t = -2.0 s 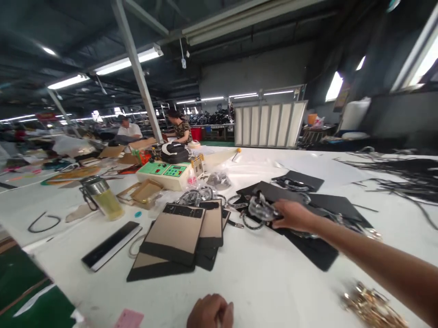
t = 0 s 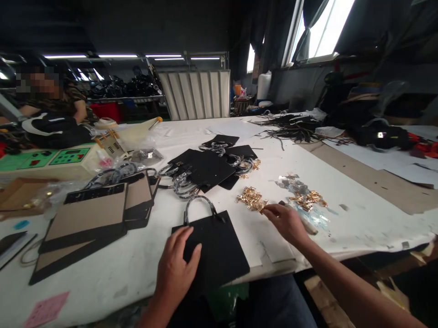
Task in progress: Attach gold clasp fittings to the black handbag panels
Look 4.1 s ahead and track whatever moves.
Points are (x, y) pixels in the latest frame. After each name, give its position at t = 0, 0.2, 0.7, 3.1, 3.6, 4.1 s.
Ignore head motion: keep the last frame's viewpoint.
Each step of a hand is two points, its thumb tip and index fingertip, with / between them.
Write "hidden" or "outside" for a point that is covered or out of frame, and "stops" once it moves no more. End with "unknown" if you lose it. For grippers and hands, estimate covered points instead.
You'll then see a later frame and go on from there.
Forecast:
black handbag panel with handle: (214, 251) (208, 253) (206, 261) hidden hidden (208, 262)
gold logo clasp: (262, 210) (234, 228) (207, 241) hidden hidden (213, 237)
left hand: (197, 245)/(193, 229) (220, 250)/(216, 230) (206, 243)/(209, 232) unknown
right hand: (263, 211)/(261, 213) (237, 227)/(236, 231) (209, 240)/(208, 241) unknown

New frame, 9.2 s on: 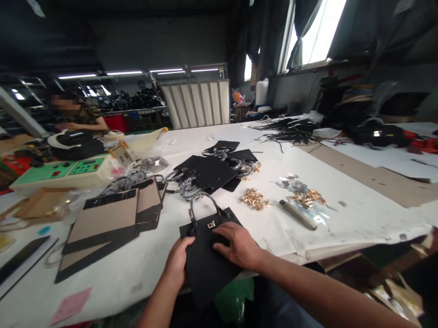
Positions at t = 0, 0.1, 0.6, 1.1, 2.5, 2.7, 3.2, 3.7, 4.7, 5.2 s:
black handbag panel with handle: (214, 253) (218, 255) (217, 246) (218, 248) (240, 253) (241, 250) (241, 250) (241, 249) (239, 248) (220, 243)
gold strap fitting: hidden hidden hidden (299, 193) (213, 240) (213, 240) (214, 236) (213, 239) (206, 242) (196, 237)
right hand: (217, 246)/(214, 233) (224, 239)/(221, 232) (300, 193)/(297, 191) (303, 192)/(303, 195) (206, 242)/(215, 244) (205, 242)/(214, 244) (206, 244)/(206, 248) (205, 248)/(203, 246) (201, 244)/(200, 246) (273, 209)/(270, 207)

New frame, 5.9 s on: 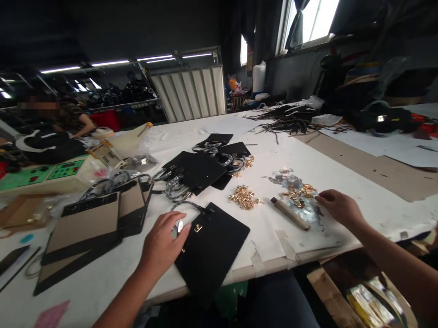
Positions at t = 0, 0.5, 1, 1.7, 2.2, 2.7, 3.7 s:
black handbag panel with handle: (211, 248) (211, 256) (219, 260) (228, 260) (229, 260) (227, 262) (231, 265)
gold logo clasp: (198, 228) (200, 230) (205, 236) (211, 235) (211, 237) (210, 238) (213, 241)
gold strap fitting: (183, 251) (183, 252) (193, 262) (200, 263) (202, 265) (198, 268) (203, 245)
gold strap fitting: (317, 198) (221, 220) (206, 224) (217, 212) (218, 212) (218, 213) (211, 216)
left hand: (187, 224)/(185, 215) (207, 211)/(205, 211) (217, 200)/(218, 204) (204, 221)/(198, 221) (206, 220)/(197, 220) unknown
right hand: (317, 196)/(320, 196) (223, 220)/(221, 218) (208, 226)/(204, 225) (218, 215)/(216, 212) (221, 216)/(218, 213) (221, 216)/(217, 214) (217, 220)/(213, 220)

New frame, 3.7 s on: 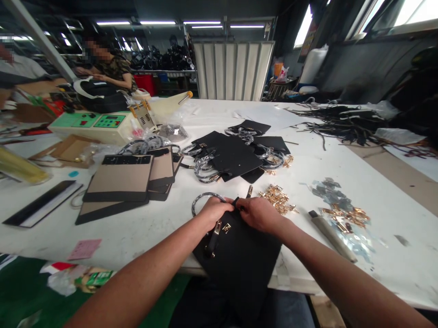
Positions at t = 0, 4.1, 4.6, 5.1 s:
black handbag panel with handle: (240, 256) (104, 185) stops
black-covered notebook: (44, 203) (125, 218) (219, 196) (232, 193)
left hand: (234, 210)/(238, 203) (130, 227)/(119, 212) (223, 217)/(213, 195) (232, 215)/(223, 194)
right hand: (245, 212)/(240, 210) (152, 233)/(164, 217) (224, 202)/(218, 203) (234, 198)/(229, 202)

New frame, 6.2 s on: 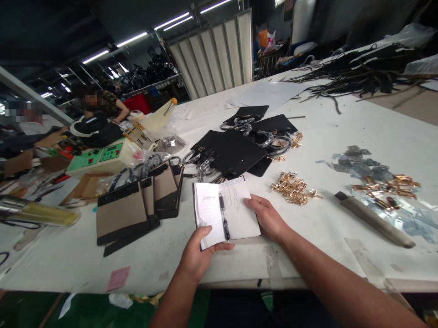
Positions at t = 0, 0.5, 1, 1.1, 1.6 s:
left hand: (212, 226)/(214, 212) (211, 231)/(213, 216) (211, 231)/(213, 216) (212, 231)/(214, 216) (211, 238)/(216, 222)
right hand: (245, 200)/(237, 200) (241, 201)/(235, 204) (244, 203)/(236, 204) (244, 203)/(237, 204) (241, 209)/(237, 210)

